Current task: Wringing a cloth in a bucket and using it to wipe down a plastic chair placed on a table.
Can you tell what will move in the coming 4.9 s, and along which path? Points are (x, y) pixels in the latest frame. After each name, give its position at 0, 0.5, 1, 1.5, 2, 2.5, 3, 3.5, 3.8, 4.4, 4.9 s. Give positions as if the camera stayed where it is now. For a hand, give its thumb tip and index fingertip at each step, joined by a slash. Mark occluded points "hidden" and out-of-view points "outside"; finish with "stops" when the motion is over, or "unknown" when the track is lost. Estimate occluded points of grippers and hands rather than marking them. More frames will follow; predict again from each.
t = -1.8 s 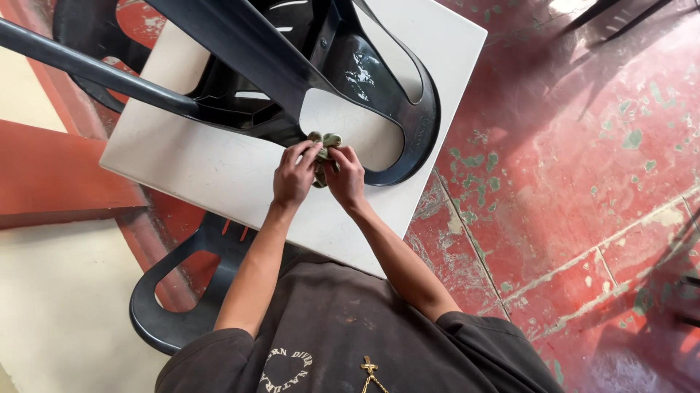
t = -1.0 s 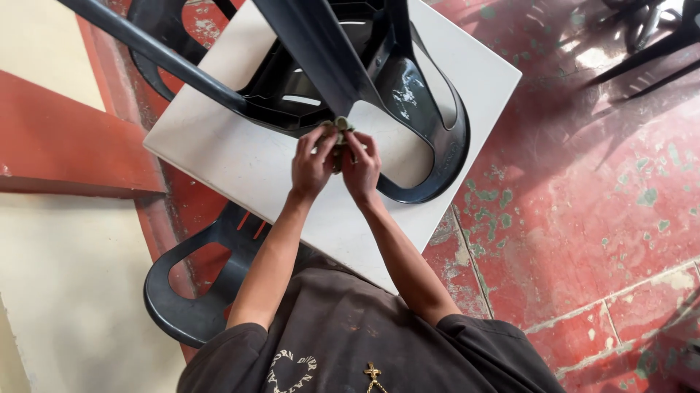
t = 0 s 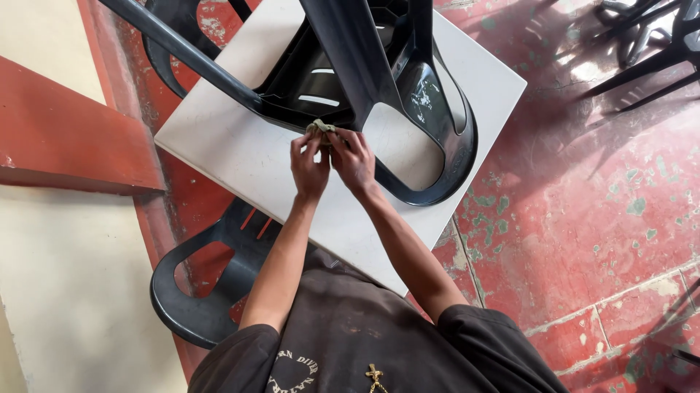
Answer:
green cloth: (322, 132) (343, 131) (372, 164) (444, 230) (450, 245) (474, 178) (465, 146) (481, 196) (449, 189) (417, 100) (424, 142)
left hand: (326, 147)/(322, 134) (342, 150)/(338, 142) (371, 175)/(371, 170) (439, 235)/(438, 224) (446, 239)/(435, 230) (467, 173)/(453, 163) (476, 142)/(457, 146) (475, 195)/(460, 187) (451, 190)/(424, 180) (411, 105)/(387, 99) (420, 150)/(408, 140)
right hand: (334, 150)/(330, 135) (350, 140)/(348, 128) (377, 177)/(376, 167) (448, 232)/(449, 223) (466, 245)/(457, 236) (491, 168)/(488, 160) (475, 141)/(473, 128) (495, 191)/(497, 175) (470, 175)/(465, 162) (443, 118)/(449, 92) (448, 142)/(441, 138)

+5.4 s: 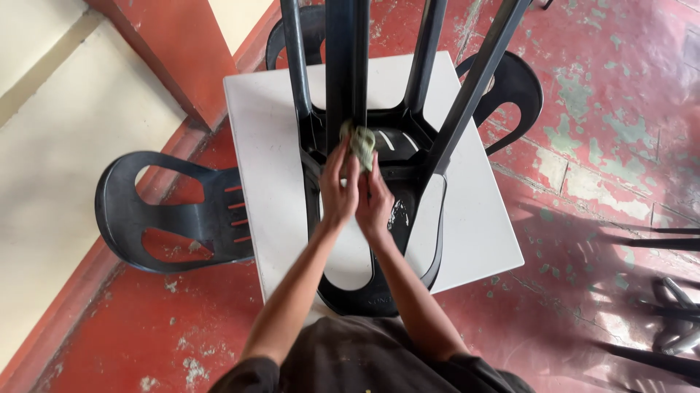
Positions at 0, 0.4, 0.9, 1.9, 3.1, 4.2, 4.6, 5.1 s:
green cloth: (360, 144) (362, 44) (363, 114) (353, 27) (347, 68) (354, 116) (338, 175) (340, 199)
left hand: (353, 158)/(351, 138) (363, 72)/(350, 38) (351, 129)/(349, 107) (350, 53)/(348, 21) (343, 92)/(349, 61) (340, 128)/(344, 104) (335, 193)/(338, 172) (334, 210)/(337, 201)
right hand: (362, 176)/(376, 152) (366, 94)/(383, 57) (372, 145)/(378, 130) (351, 109)/(353, 69) (329, 147)/(340, 114) (364, 169)/(351, 149) (323, 224)/(331, 198) (325, 225)/(325, 212)

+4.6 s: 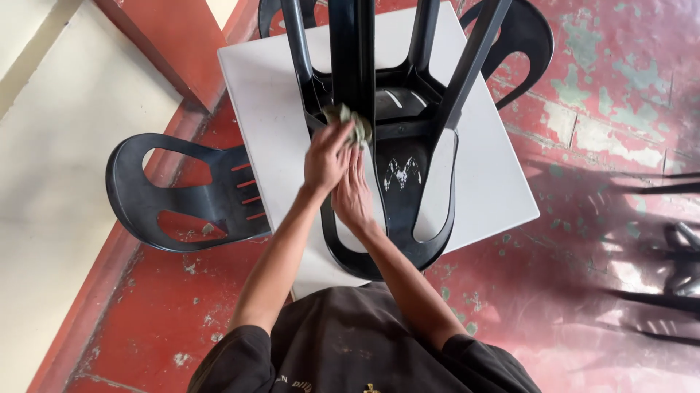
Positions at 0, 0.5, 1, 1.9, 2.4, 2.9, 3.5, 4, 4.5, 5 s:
green cloth: (351, 123) (353, 152) (346, 115) (409, 187) (429, 131) (412, 266) (445, 260) (465, 245) (466, 235) (476, 235)
left hand: (349, 143)/(351, 119) (347, 165)/(351, 155) (348, 129)/(348, 110) (413, 210)/(409, 190) (430, 152)/(438, 131) (412, 282)/(419, 268) (446, 275)/(447, 259) (480, 261)/(470, 245) (465, 246)/(469, 232) (482, 252)/(481, 231)
right hand: (338, 178)/(345, 150) (339, 182)/(338, 169) (343, 152)/(341, 131) (422, 226)/(414, 210) (429, 183)/(431, 162) (426, 291)/(418, 281) (464, 267)/(462, 257) (477, 253)/(473, 245) (476, 238)/(474, 232) (481, 258)/(485, 235)

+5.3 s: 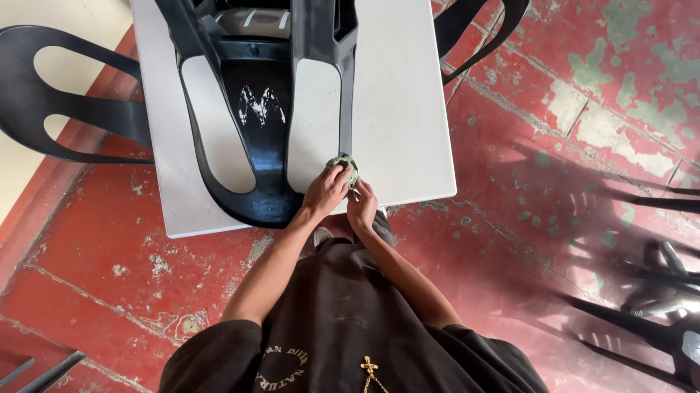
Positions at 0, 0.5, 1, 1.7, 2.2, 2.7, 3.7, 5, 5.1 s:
green cloth: (345, 169) (355, 128) (354, 93) (358, 62) (356, 64) (349, 86) (344, 163) (333, 26) outside
left hand: (344, 184)/(348, 166) (359, 144)/(359, 120) (360, 107)/(360, 83) (365, 86)/(365, 58) (364, 87)/(362, 61) (356, 111)/(348, 89) (343, 188)/(340, 180) (338, 76)/(325, 51) (347, 37)/outside
right hand: (350, 190)/(356, 175) (362, 148)/(366, 140) (360, 117)/(358, 101) (366, 86)/(369, 67) (370, 81)/(353, 73) (363, 104)/(352, 96) (352, 183)/(344, 164) (335, 67)/(323, 37) (329, 20)/outside

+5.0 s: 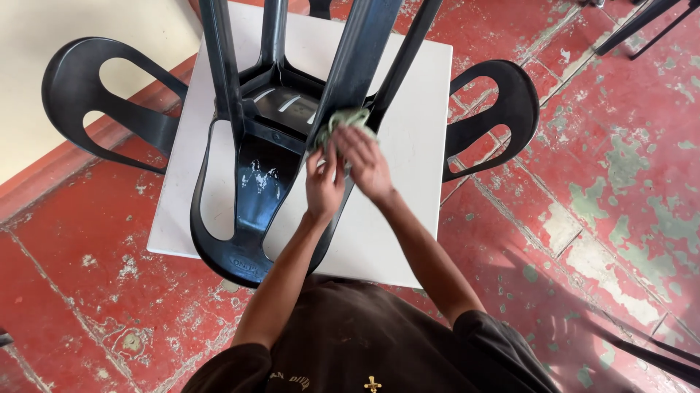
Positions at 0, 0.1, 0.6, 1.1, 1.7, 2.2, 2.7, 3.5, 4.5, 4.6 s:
green cloth: (345, 127) (359, 88) (328, 166) (307, 154) (312, 135) (315, 120) (343, 24) outside (372, 62) (375, 49)
left hand: (340, 163)/(333, 142) (354, 138)/(345, 110) (323, 193)/(321, 175) (298, 174)/(293, 158) (302, 159)/(300, 144) (302, 146)/(297, 128) (342, 59)/(345, 29) (383, 9)/outside (371, 82)/(375, 58) (376, 74)/(384, 49)
right hand: (338, 157)/(333, 133) (341, 123)/(339, 100) (340, 184)/(325, 169) (318, 168)/(321, 147) (322, 153)/(323, 129) (326, 138)/(328, 113) (364, 62)/(376, 25) (383, 12)/outside (374, 92)/(391, 61) (375, 86)/(397, 53)

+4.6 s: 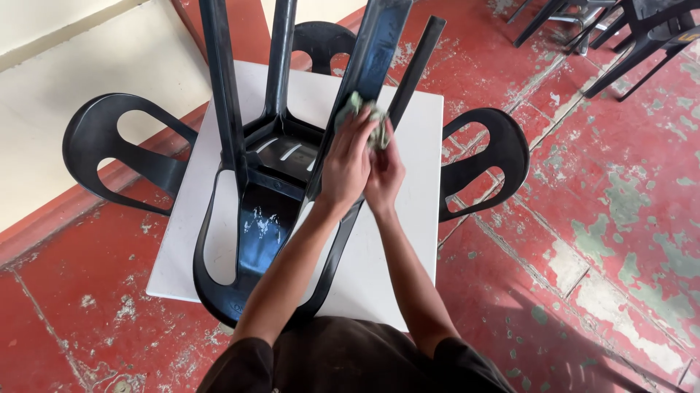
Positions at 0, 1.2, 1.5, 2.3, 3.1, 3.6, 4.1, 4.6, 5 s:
green cloth: (366, 118) (338, 112) (358, 86) (353, 231) (319, 221) (262, 219) (245, 201) (343, 189) (336, 187)
black plastic chair: (284, 183) (284, 183) (284, 183) (284, 183) (285, 195) (290, 208) (286, 210) (296, 206) (304, 209)
left hand: (367, 139)/(373, 119) (333, 131)/(335, 109) (362, 122)/(369, 93) (356, 253)/(360, 235) (320, 250)/(318, 214) (254, 243)/(248, 207) (270, 244)/(234, 185) (353, 196)/(340, 183) (344, 191)/(327, 179)
right hand: (367, 148)/(386, 120) (352, 136)/(355, 105) (369, 117)/(379, 92) (362, 241)/(367, 227) (336, 234)/(337, 222) (282, 238)/(283, 220) (278, 219)/(276, 194) (364, 218)/(386, 194) (392, 230)/(420, 198)

